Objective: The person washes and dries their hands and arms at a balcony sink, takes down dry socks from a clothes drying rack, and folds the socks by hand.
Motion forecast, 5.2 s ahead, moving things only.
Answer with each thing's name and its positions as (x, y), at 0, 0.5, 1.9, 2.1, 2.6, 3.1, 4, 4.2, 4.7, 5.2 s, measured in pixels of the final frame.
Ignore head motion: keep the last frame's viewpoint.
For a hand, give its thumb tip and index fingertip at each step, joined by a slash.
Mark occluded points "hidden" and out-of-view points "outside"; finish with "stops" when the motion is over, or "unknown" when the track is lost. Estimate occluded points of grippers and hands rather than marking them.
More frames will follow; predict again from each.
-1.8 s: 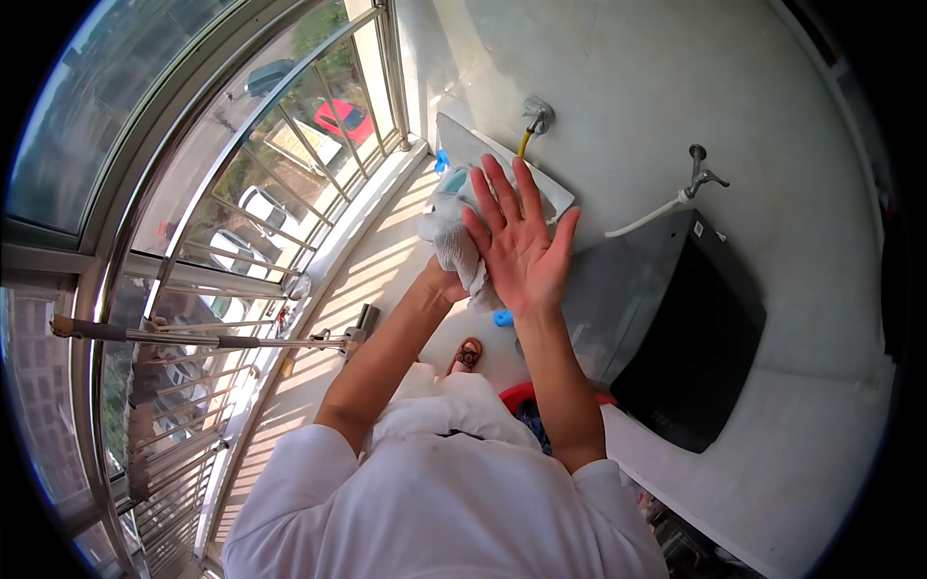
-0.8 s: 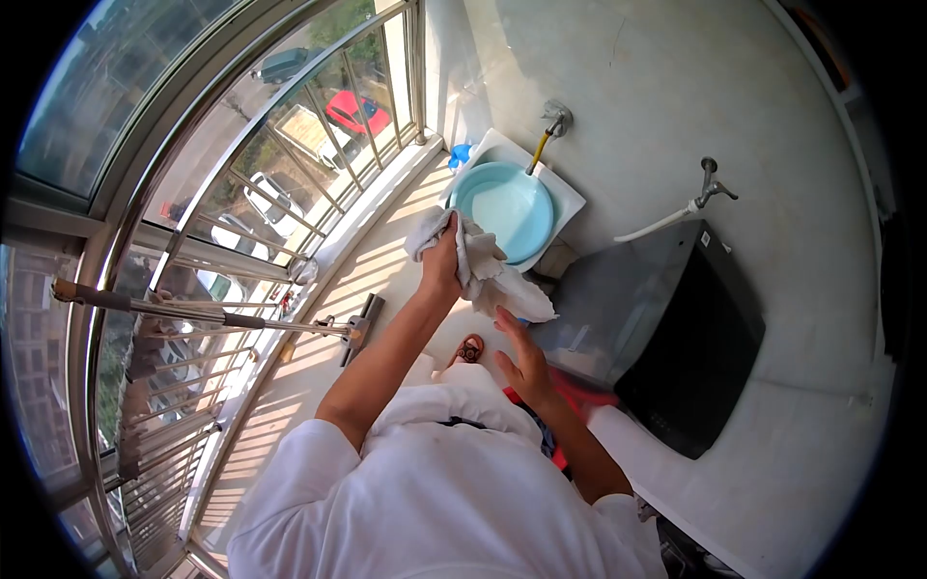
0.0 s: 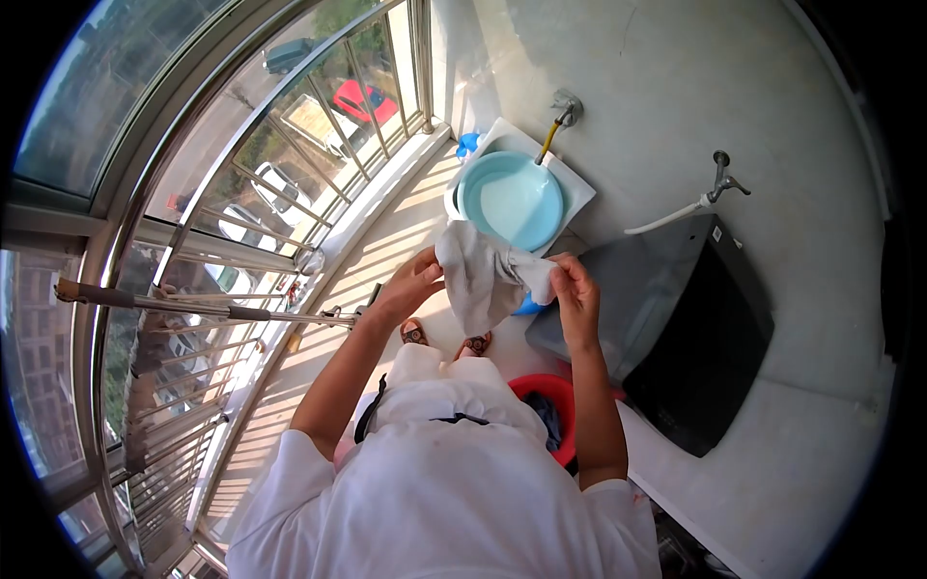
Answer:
light grey towel: (481, 275) (487, 244) (479, 245) (483, 257) (509, 218) (378, 233) (298, 259) (266, 222) (216, 197) (225, 199)
left hand: (443, 271)/(461, 251) (471, 255)/(477, 226) (468, 130)/(510, 125) (496, 119)/(501, 114) (484, 190)/(486, 150) (395, 269)/(354, 198) (250, 317)/(251, 319) (230, 299)/(234, 301) (260, 326)/(251, 325) (314, 458)/(315, 461)
right hand: (554, 267)/(548, 273) (562, 269)/(553, 249) (496, 200)/(452, 192) (467, 217)/(452, 203) (503, 189)/(478, 175) (410, 201)/(392, 196) (295, 210)/(300, 212) (267, 141)/(269, 140) (199, 177)/(209, 167) (172, 300)/(175, 298)

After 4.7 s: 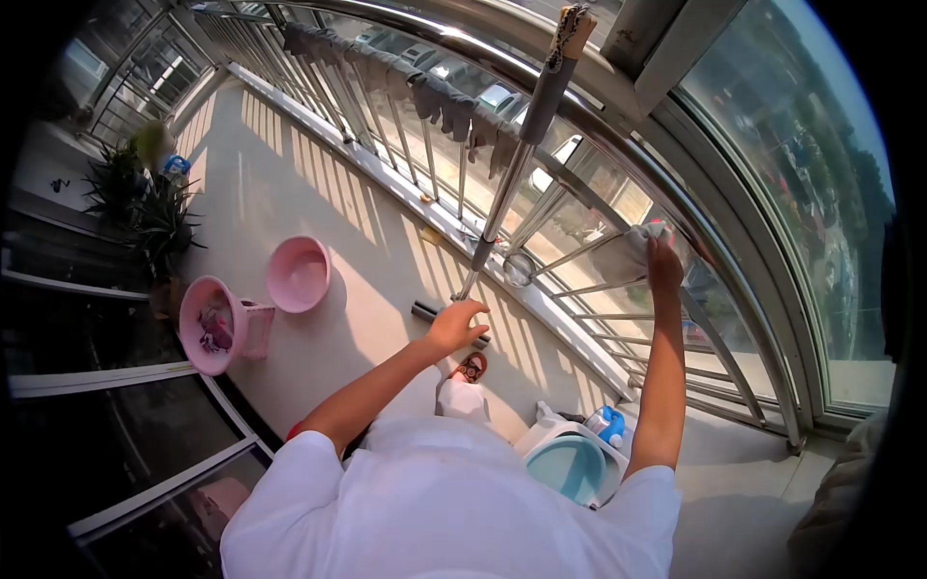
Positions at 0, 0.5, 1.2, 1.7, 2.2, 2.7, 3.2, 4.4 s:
bunch of pale socks: (505, 151) (505, 151) (505, 151) (505, 151) (505, 151) (500, 149) (492, 139) (339, 133)
left hand: (485, 330)/(485, 311) (323, 339)/(318, 336) (276, 344)/(281, 342) (315, 175)/(325, 165) (456, 136)/(466, 129) (468, 113)/(467, 121) (457, 132)/(469, 132) (328, 122)/(337, 123)
right hand: (653, 239)/(659, 247) (535, 235)/(536, 237) (360, 320)/(370, 321) (489, 156)/(511, 168) (508, 157)/(510, 160) (504, 140)/(511, 150) (474, 127)/(484, 128) (432, 95)/(446, 101)

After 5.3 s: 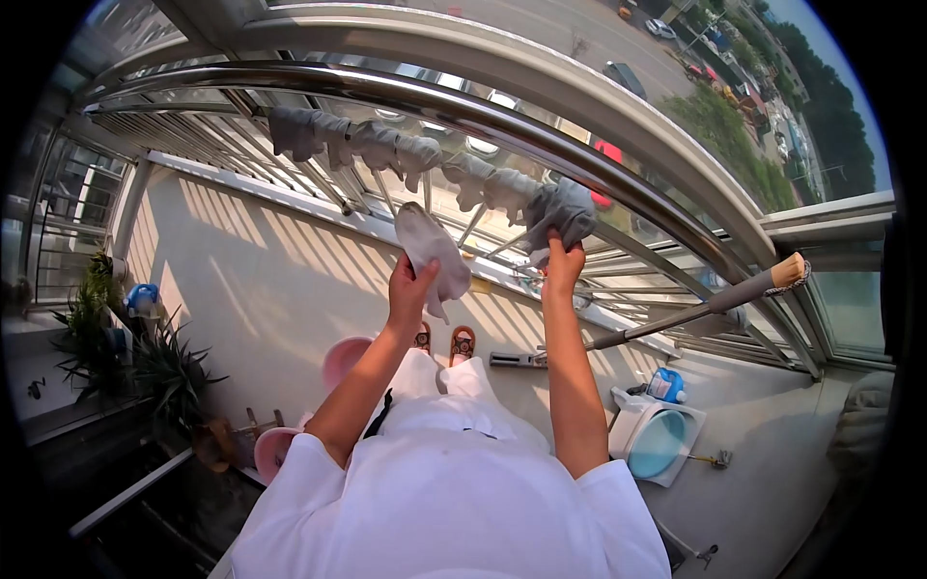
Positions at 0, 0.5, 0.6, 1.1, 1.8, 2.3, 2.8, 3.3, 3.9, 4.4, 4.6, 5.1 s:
bunch of pale socks: (432, 256) (429, 263) (431, 264) (415, 273) (384, 273) (477, 249) (507, 214) (465, 273) (388, 276) (346, 237) (337, 233) (302, 226)
blue-grey socks: (561, 214) (534, 246) (491, 260) hidden hidden hidden hidden hidden hidden hidden hidden hidden
white socks: (495, 185) (495, 185) (495, 185) (495, 185) (552, 203) (563, 216) (594, 250) (549, 223) (533, 216) (370, 247) hidden hidden
white sock: hidden hidden hidden hidden hidden hidden hidden (454, 171) (454, 171) (454, 171) (454, 171) (449, 192)
left hand: (434, 262)/(429, 247) (430, 269)/(429, 253) (432, 267)/(441, 258) (414, 277)/(413, 265) (383, 280)/(380, 265) (469, 257)/(476, 246) (514, 224)/(514, 211) (469, 282)/(467, 268) (390, 285)/(386, 270) (315, 230)/(349, 232) (329, 248)/(340, 238) (293, 227)/(301, 220)
right hand: (552, 228)/(562, 221) (534, 248)/(544, 230) (486, 268)/(495, 242) (521, 238)/(548, 229) (571, 221)/(583, 213) (577, 238)/(591, 216) (608, 251)/(615, 230) (567, 226)/(579, 200) (537, 213)/(538, 206) (358, 269)/(364, 238) (338, 261)/(346, 242) (465, 181)/(469, 175)

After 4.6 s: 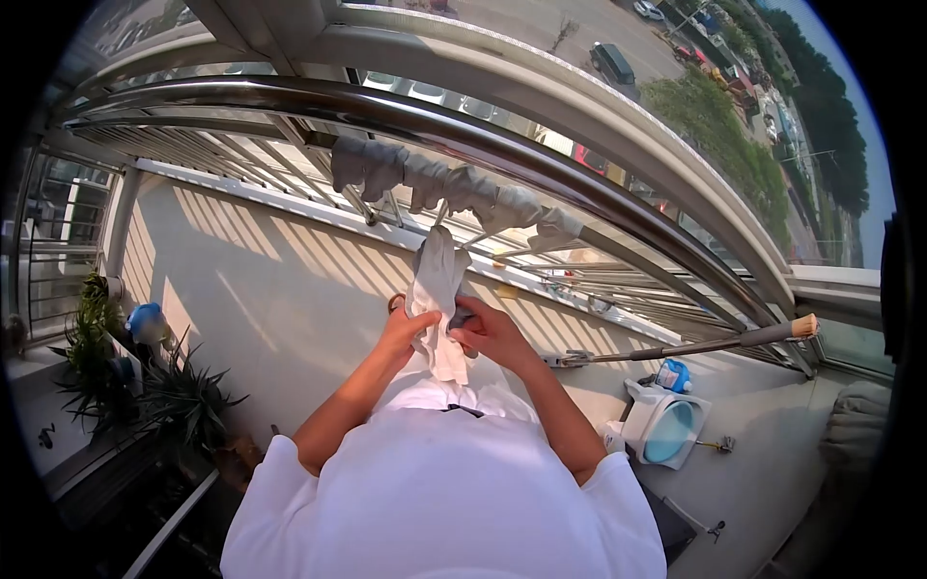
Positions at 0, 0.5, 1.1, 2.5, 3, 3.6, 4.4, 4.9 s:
bunch of pale socks: (439, 297) (380, 279) (390, 280) (382, 284) (346, 280) (340, 282) (326, 263) (291, 331)
white sock: (555, 230) (553, 253) (517, 225) (375, 251) hidden hidden hidden hidden
light grey socks: (466, 193) (466, 193) (466, 193) (466, 193) (466, 192) (430, 201) (347, 253) hidden
left hand: (436, 316)/(436, 297) (374, 283)/(376, 270) (386, 285)/(386, 271) (370, 281)/(374, 272) (331, 279)/(336, 270) (328, 276)/(332, 270) (318, 278)/(324, 263) (298, 348)/(292, 337)
right hand: (456, 335)/(455, 310) (568, 242)/(568, 234) (528, 219)/(539, 224) (415, 261)/(421, 245) (482, 189)/(489, 166) (423, 224)/(403, 196) (426, 231)/(420, 220) (363, 163)/(336, 134)

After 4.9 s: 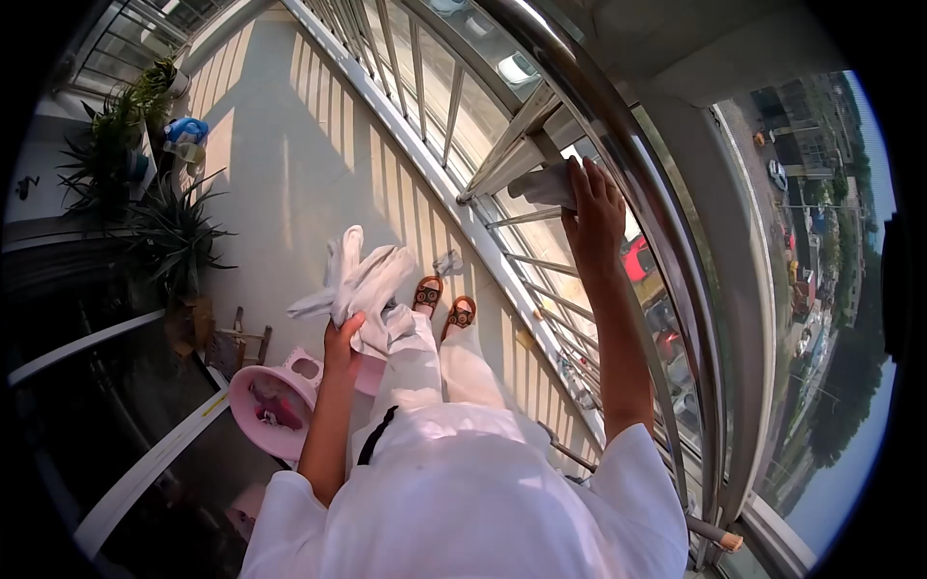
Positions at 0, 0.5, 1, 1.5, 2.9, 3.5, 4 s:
bunch of pale socks: (359, 289) (353, 313) (394, 296) (348, 315) (167, 419) (131, 405) (124, 408)
dark grey sock: (545, 185) (445, 294) (463, 265) (419, 271) (117, 303) (89, 328) (88, 344)
left hand: (359, 316)/(353, 293) (354, 327)/(350, 317) (388, 313)/(390, 307) (346, 326)/(349, 318) (166, 425)/(171, 425) (130, 412)/(137, 413) (123, 414)/(132, 417)
right hand: (569, 205)/(575, 161) (456, 282)/(446, 273) (452, 268)/(451, 261) (416, 263)/(415, 259) (98, 299)/(99, 307) (76, 327)/(78, 336) (76, 343)/(78, 353)

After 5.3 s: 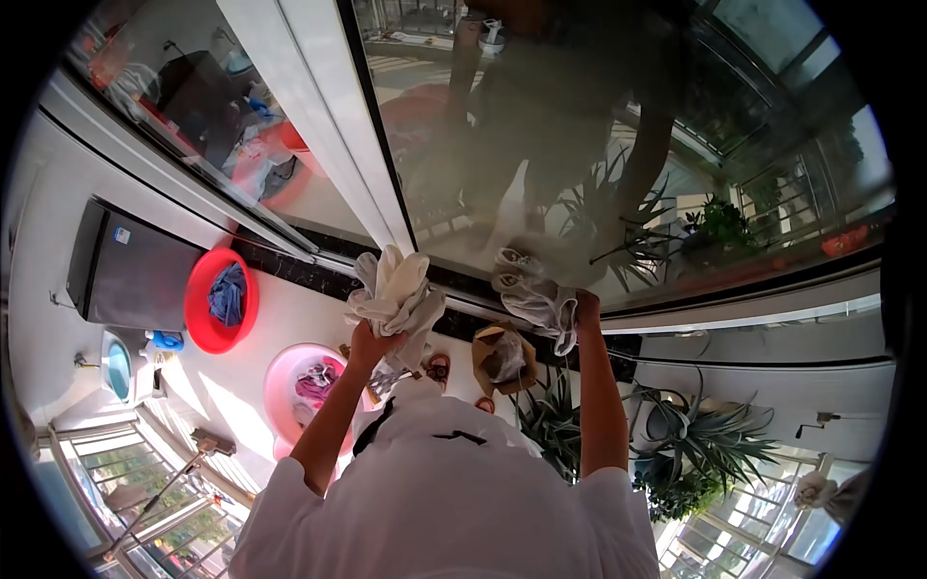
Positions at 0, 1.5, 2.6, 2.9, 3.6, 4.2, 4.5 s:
bunch of pale socks: (394, 300) (405, 299) (475, 273) (536, 300) (440, 192) (481, 58) (461, 44)
dark grey sock: (543, 308) (557, 332) (522, 359) (534, 367) (507, 255) (562, 114) (573, 86)
sliding glass door: (594, 145) (598, 144) (659, 173) (739, 235) hidden hidden hidden
left hand: (402, 334)/(386, 312) (390, 333)/(389, 309) (452, 297)/(453, 261) (505, 325)/(517, 289) (448, 216)/(431, 200) (489, 65)/(474, 66) (468, 46)/(456, 48)
right hand: (565, 282)/(564, 278) (557, 326)/(559, 323) (537, 352)/(534, 346) (534, 337)/(533, 325) (513, 242)/(509, 236) (570, 107)/(567, 108) (580, 79)/(577, 82)

